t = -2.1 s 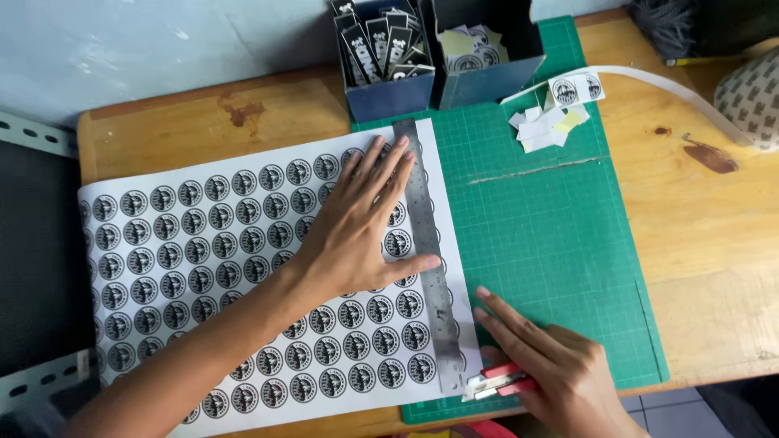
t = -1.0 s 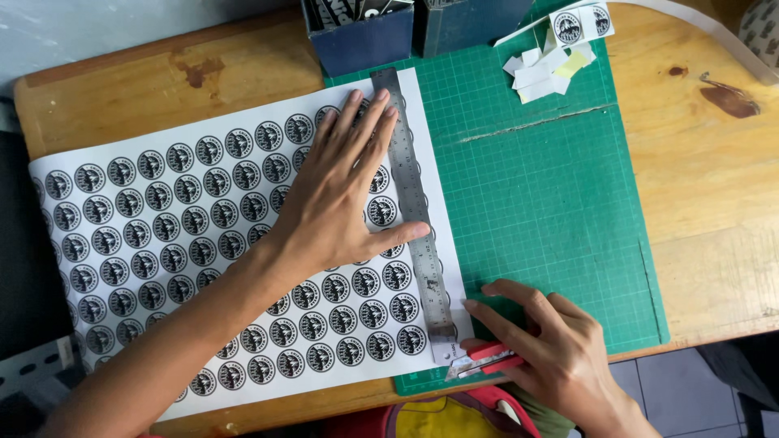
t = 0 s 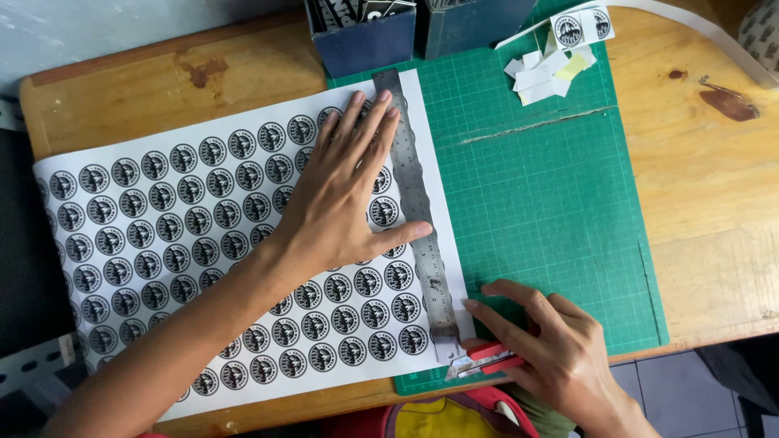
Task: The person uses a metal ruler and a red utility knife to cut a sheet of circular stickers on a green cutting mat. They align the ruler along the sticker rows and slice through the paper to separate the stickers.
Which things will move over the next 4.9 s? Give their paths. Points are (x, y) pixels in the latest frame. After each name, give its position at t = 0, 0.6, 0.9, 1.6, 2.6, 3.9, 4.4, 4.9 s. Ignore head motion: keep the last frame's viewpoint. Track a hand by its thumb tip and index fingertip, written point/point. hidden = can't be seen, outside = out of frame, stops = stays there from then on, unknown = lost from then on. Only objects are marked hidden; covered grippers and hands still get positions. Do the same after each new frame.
red utility knife: (493, 359) (493, 359) (522, 329) (496, 347) (476, 350) (474, 350) (476, 352) (523, 375)
left hand: (430, 232)/(392, 110) (430, 233)/(393, 110) (432, 234)/(395, 111) (433, 234)/(393, 110) (420, 220)/(386, 116) (424, 229)/(396, 109) (424, 233)/(397, 113) (437, 248)/(401, 115)
right hand: (496, 369)/(471, 302) (494, 361)/(471, 302) (525, 305)/(511, 278) (493, 358)/(478, 290) (477, 314)/(450, 291) (464, 367)/(451, 286) (465, 367)/(451, 290) (510, 315)/(493, 302)

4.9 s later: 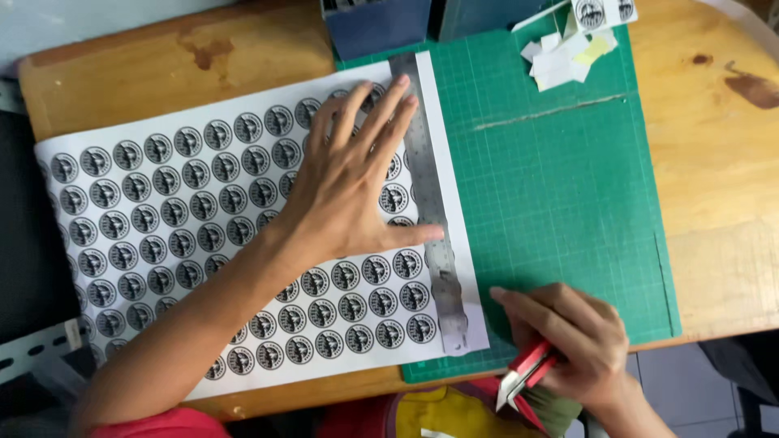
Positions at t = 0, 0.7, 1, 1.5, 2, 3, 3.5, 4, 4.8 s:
red utility knife: (531, 366) (502, 328) (495, 324) (493, 324) (493, 325) (494, 317) stops
right hand: (518, 306)/(501, 292) (477, 345)/(482, 281) (470, 342)/(479, 281) (469, 344)/(478, 282) (466, 342)/(471, 282) (477, 333)/(477, 273) stops

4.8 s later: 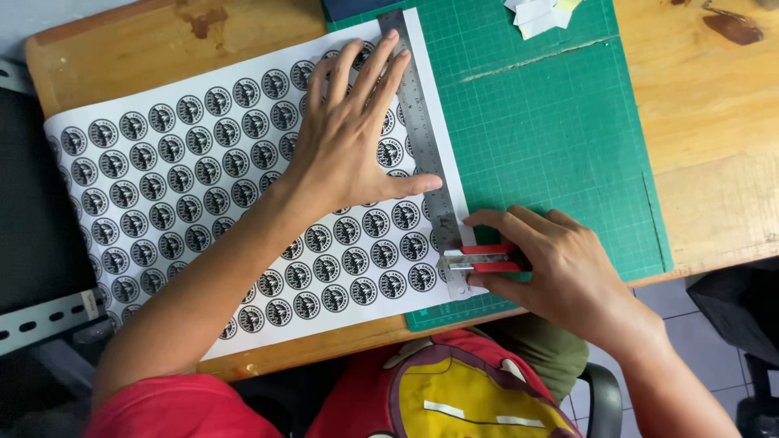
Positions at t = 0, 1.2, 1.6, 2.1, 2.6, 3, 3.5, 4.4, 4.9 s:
red utility knife: (492, 258) (491, 256) (490, 256) (494, 257) (487, 256) (486, 255) (487, 256) (486, 257) (489, 82)
left hand: (440, 184)/(404, 53) (439, 185)/(404, 53) (438, 186)/(405, 55) (439, 186)/(405, 54) (437, 187)/(403, 50) (437, 187)/(404, 52) (442, 188)/(405, 55) (443, 205)/(414, 71) (444, 206)/(415, 71)
right hand: (472, 280)/(470, 224) (470, 282)/(472, 227) (469, 282)/(471, 227) (470, 279)/(471, 227) (465, 287)/(471, 226) (465, 286)/(469, 225) (465, 285)/(470, 224) (462, 287)/(467, 225) (485, 115)/(481, 71)

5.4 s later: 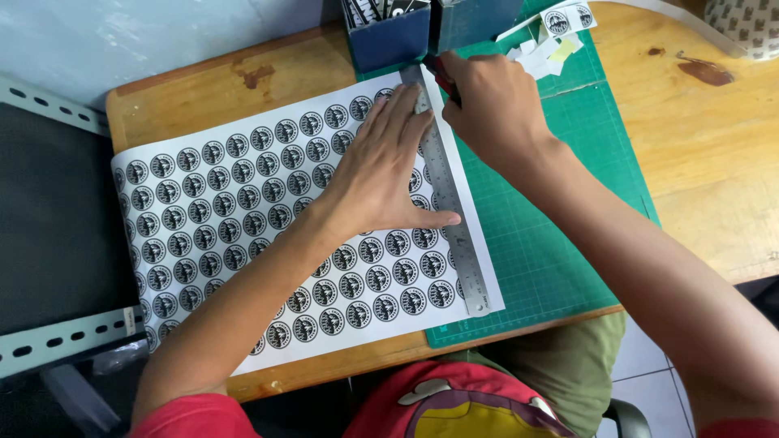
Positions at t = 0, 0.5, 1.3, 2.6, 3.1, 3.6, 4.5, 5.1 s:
red utility knife: (446, 80) (427, 70) (428, 78) (447, 151) (447, 167) (457, 193) (478, 256) (481, 264)
left hand: (460, 224)/(429, 114) (459, 223)/(425, 106) (458, 222)/(425, 104) (455, 224)/(425, 114) (455, 227)/(425, 154) (470, 258)/(433, 140) (475, 277)/(438, 132) (490, 299)/(452, 173)
right hand: (470, 99)/(458, 84) (457, 99)/(453, 86) (455, 107)/(448, 89) (482, 186)/(457, 138) (470, 215)/(458, 156) (481, 238)/(469, 184) (519, 318)/(489, 250) (526, 329)/(493, 260)

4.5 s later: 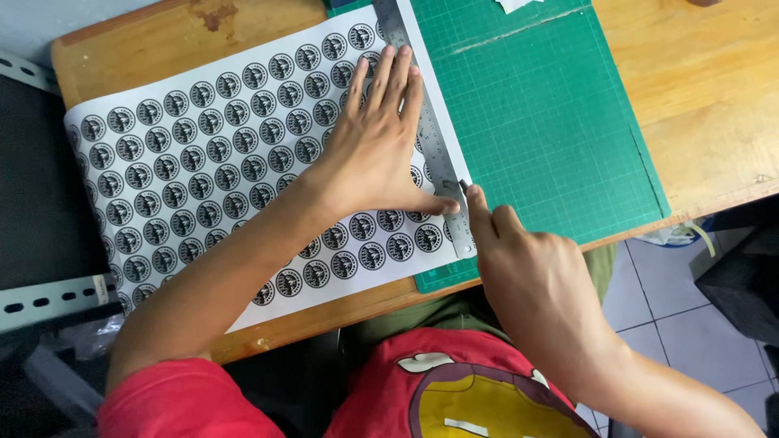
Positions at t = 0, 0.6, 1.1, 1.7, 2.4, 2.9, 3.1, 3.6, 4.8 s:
metal ruler: (425, 127) (426, 127) (431, 134) (438, 153) (434, 133) (394, 139) (389, 141) stops
red utility knife: (465, 189) (469, 198) (476, 220) (488, 257) (549, 259) (499, 31) (504, 31) (523, 31) (523, 31)
left hand: (463, 218)/(418, 65) (479, 239)/(434, 110) (468, 238)/(437, 109) (467, 230)/(440, 112) (469, 224)/(435, 93) (432, 131)/(408, 106) (409, 107)/(396, 61) (398, 100)/(398, 59) (399, 96)/(397, 55)
right hand: (510, 255)/(476, 187) (517, 266)/(481, 198) (530, 298)/(491, 225) (542, 323)/(502, 259) (543, 273)/(555, 212) (504, 68)/(513, 30) (444, 47)/outside (423, 59)/(394, 5) (424, 45)/outside

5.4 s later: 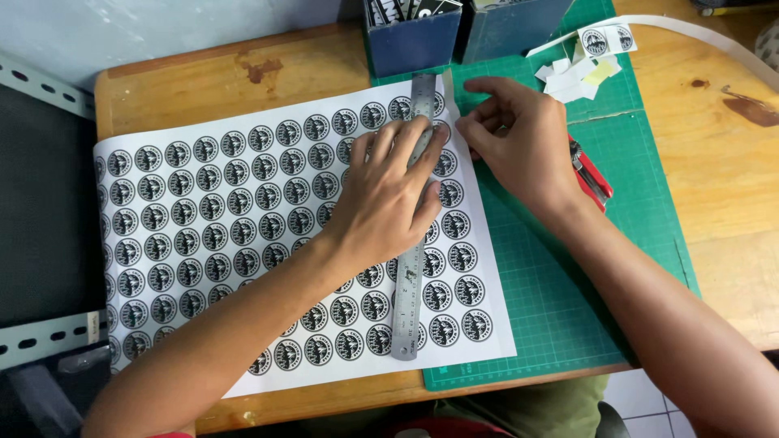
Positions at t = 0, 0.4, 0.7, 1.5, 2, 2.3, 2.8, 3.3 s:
left hand: (438, 182)/(444, 131) (438, 184)/(442, 128) (439, 183)/(443, 128) (455, 195)/(443, 128) (455, 194)/(443, 128) (457, 194)/(445, 128) (456, 194)/(447, 128) (476, 305)/(443, 144)
right hand: (465, 121)/(464, 92) (462, 107)/(464, 118) (456, 138)/(469, 153) (480, 180)/(488, 196) (476, 165)/(495, 191) (473, 223)/(511, 239) (479, 222)/(517, 249) (491, 287)/(531, 315)

